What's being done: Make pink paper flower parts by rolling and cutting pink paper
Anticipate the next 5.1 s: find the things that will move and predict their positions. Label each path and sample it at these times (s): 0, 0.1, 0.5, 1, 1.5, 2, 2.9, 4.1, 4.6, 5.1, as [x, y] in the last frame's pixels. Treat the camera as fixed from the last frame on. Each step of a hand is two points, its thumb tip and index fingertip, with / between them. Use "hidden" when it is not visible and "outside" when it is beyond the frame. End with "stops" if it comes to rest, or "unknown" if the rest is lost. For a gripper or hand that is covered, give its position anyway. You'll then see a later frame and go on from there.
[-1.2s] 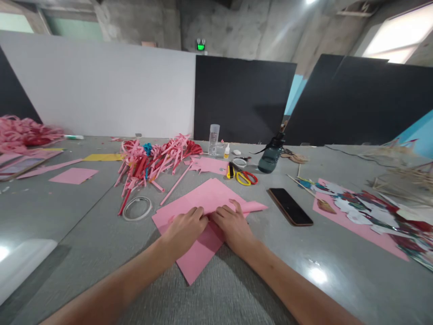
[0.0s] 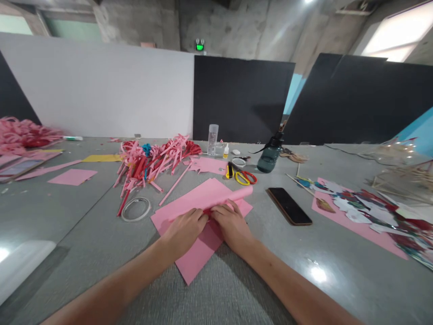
left hand: [198, 225]/[203, 224] [197, 225]/[203, 223] [195, 224]/[202, 223] [195, 224]/[203, 224] [196, 224]/[202, 221] [196, 224]/[203, 224] [196, 223]/[203, 223] [196, 222]/[204, 221] [204, 224]/[204, 225] [213, 240]/[207, 223]

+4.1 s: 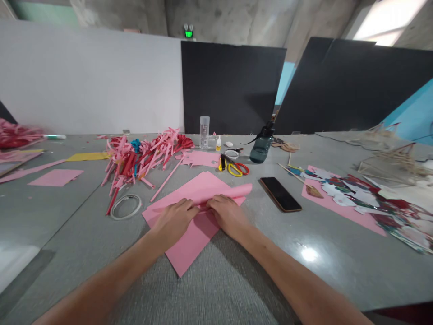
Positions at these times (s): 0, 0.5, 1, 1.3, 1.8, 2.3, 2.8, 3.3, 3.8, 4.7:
left hand: [189, 215]/[196, 214] [196, 217]/[197, 218] [205, 232]/[199, 216] [211, 241]/[201, 212] [208, 234]/[203, 210] [205, 233]/[202, 205] [201, 228]/[201, 205] [200, 224]/[202, 205] stops
right hand: [216, 208]/[208, 211] [215, 208]/[208, 210] [212, 206]/[207, 210] [212, 204]/[207, 209] [213, 202]/[208, 207] [213, 201]/[208, 205] [216, 210]/[211, 213] [211, 214]/[210, 214] stops

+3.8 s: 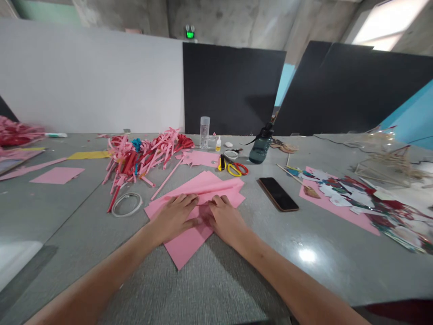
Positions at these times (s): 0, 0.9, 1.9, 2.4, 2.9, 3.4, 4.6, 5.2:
left hand: [201, 220]/[202, 202] [202, 222]/[204, 203] [202, 224]/[202, 205] [203, 225]/[202, 203] [203, 221]/[202, 202] [203, 218]/[203, 198] [201, 215]/[203, 197] [202, 210]/[204, 193]
right hand: [209, 214]/[207, 211] [210, 215]/[208, 209] [204, 214]/[207, 203] [204, 214]/[206, 202] [204, 212]/[206, 201] [205, 211]/[206, 200] [206, 212]/[206, 193] [205, 210]/[206, 193]

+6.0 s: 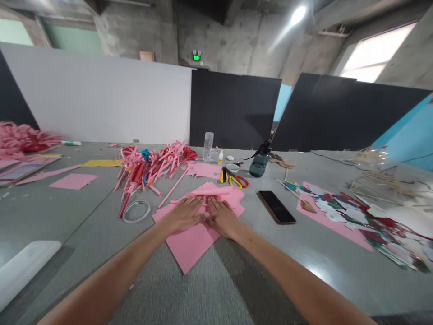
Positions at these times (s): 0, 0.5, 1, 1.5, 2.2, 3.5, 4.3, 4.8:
left hand: [205, 215]/[205, 200] [206, 214]/[207, 199] [208, 212]/[211, 207] [206, 210]/[210, 204] [205, 210]/[210, 202] stops
right hand: [206, 216]/[208, 201] [207, 215]/[208, 201] [206, 215]/[209, 200] [206, 215]/[209, 199] [215, 209]/[208, 203] [212, 212]/[210, 204] stops

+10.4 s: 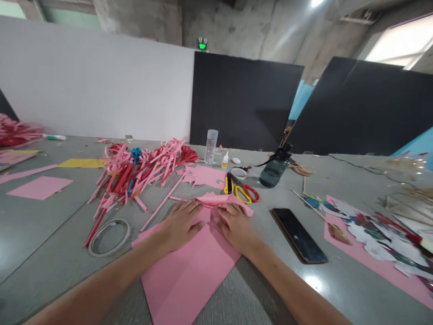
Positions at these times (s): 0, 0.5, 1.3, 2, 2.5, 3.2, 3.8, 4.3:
pink paper sheet: [212, 201] [209, 201] [209, 204] [206, 210] [207, 211] stops
left hand: [202, 222]/[205, 206] [201, 221]/[205, 206] [198, 218]/[202, 212] [191, 214]/[199, 215] [197, 216]/[200, 220] stops
right hand: [218, 219]/[215, 213] [218, 220]/[216, 205] [217, 219]/[212, 211] [221, 222]/[210, 217] [221, 221]/[213, 220] [223, 218]/[215, 216] [222, 209]/[218, 211] [222, 208]/[220, 212]

